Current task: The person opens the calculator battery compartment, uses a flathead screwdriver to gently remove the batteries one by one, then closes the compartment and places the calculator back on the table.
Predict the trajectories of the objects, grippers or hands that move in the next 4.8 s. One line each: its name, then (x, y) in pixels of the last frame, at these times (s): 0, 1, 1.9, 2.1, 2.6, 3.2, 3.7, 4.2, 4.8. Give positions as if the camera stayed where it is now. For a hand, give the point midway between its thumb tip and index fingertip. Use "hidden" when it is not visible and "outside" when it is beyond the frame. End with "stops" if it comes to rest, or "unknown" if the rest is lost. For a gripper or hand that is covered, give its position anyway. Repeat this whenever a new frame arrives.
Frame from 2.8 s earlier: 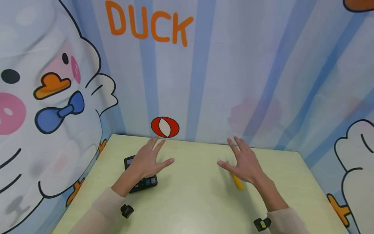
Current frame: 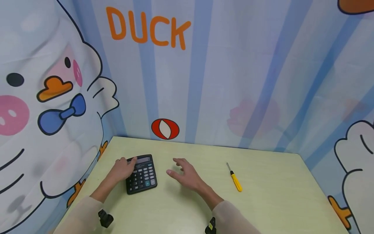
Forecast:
black calculator: (141, 174) (141, 174) (141, 173) (144, 171) (152, 165) (161, 157) (168, 156) (174, 156) (179, 154)
left hand: (134, 157) (132, 159) (130, 159) (132, 157) (140, 150) (149, 142) (156, 141) (162, 142) (169, 141)
right hand: (171, 161) (158, 165) (156, 166) (158, 162) (167, 157) (176, 151) (182, 150) (188, 149) (194, 147)

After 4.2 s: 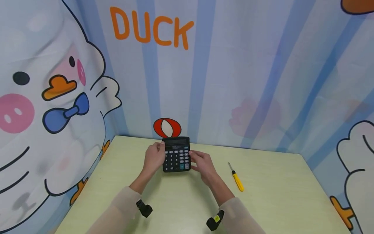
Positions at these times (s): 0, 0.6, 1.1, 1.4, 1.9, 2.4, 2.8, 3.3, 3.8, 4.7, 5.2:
black calculator: (176, 155) (182, 153) (187, 152) (188, 152) (188, 151) (188, 151) (189, 152) (190, 157) (191, 160) (193, 167) (193, 171)
left hand: (164, 141) (171, 140) (175, 141) (174, 141) (175, 143) (175, 146) (176, 147) (178, 150) (178, 152) (180, 160) (180, 163)
right hand: (190, 148) (196, 147) (200, 146) (202, 146) (202, 148) (201, 149) (202, 151) (203, 153) (202, 156) (204, 163) (204, 167)

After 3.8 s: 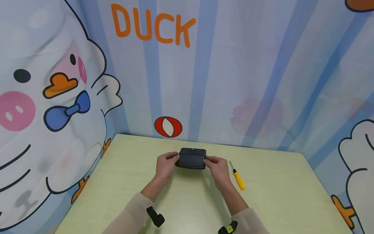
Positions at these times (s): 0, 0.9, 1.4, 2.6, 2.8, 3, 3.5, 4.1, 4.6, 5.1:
black calculator: (192, 159) (194, 165) (194, 169) (194, 172) stops
small black battery cover: hidden (194, 164) (194, 168) (194, 171) stops
left hand: (179, 151) (181, 158) (181, 162) (182, 164) (182, 162) (185, 162) (194, 162) (195, 165) stops
right hand: (203, 155) (205, 161) (205, 165) (205, 167) (205, 167) (204, 166) (198, 165) (193, 167) stops

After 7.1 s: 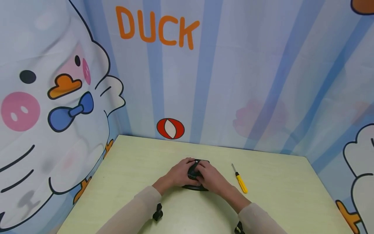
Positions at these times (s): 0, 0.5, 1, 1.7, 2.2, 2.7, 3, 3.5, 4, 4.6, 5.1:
small black battery cover: (195, 173) (201, 172) (207, 171) (212, 169) (215, 169) (218, 171) (220, 173) stops
right hand: (195, 170) (199, 170) (204, 168) (209, 166) (212, 166) (216, 168) (217, 169) (217, 170) (217, 170) (219, 171) (224, 172)

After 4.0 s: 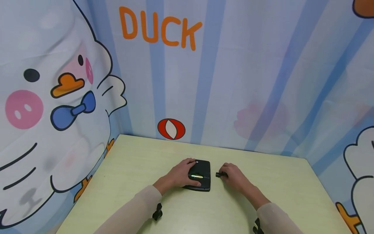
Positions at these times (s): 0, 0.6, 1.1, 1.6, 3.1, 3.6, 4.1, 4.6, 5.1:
yellow-handled screwdriver: hidden hidden hidden (239, 178) (238, 178) (238, 178) (240, 176) (240, 171) (239, 168)
right hand: (218, 171) (220, 171) (225, 173) (232, 174) (237, 178) (237, 178) (238, 175) (238, 169) (236, 165)

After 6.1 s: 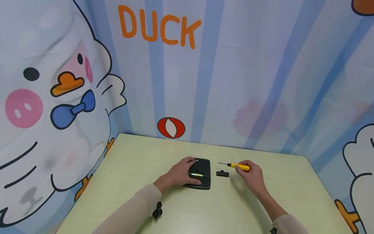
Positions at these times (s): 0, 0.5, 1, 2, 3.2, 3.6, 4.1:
yellow-handled screwdriver: (236, 166) (232, 162) (230, 162) (225, 161) (217, 162) (214, 163) (212, 163)
right hand: (233, 162) (230, 159) (227, 159) (222, 156) (214, 156) (210, 158) (208, 159)

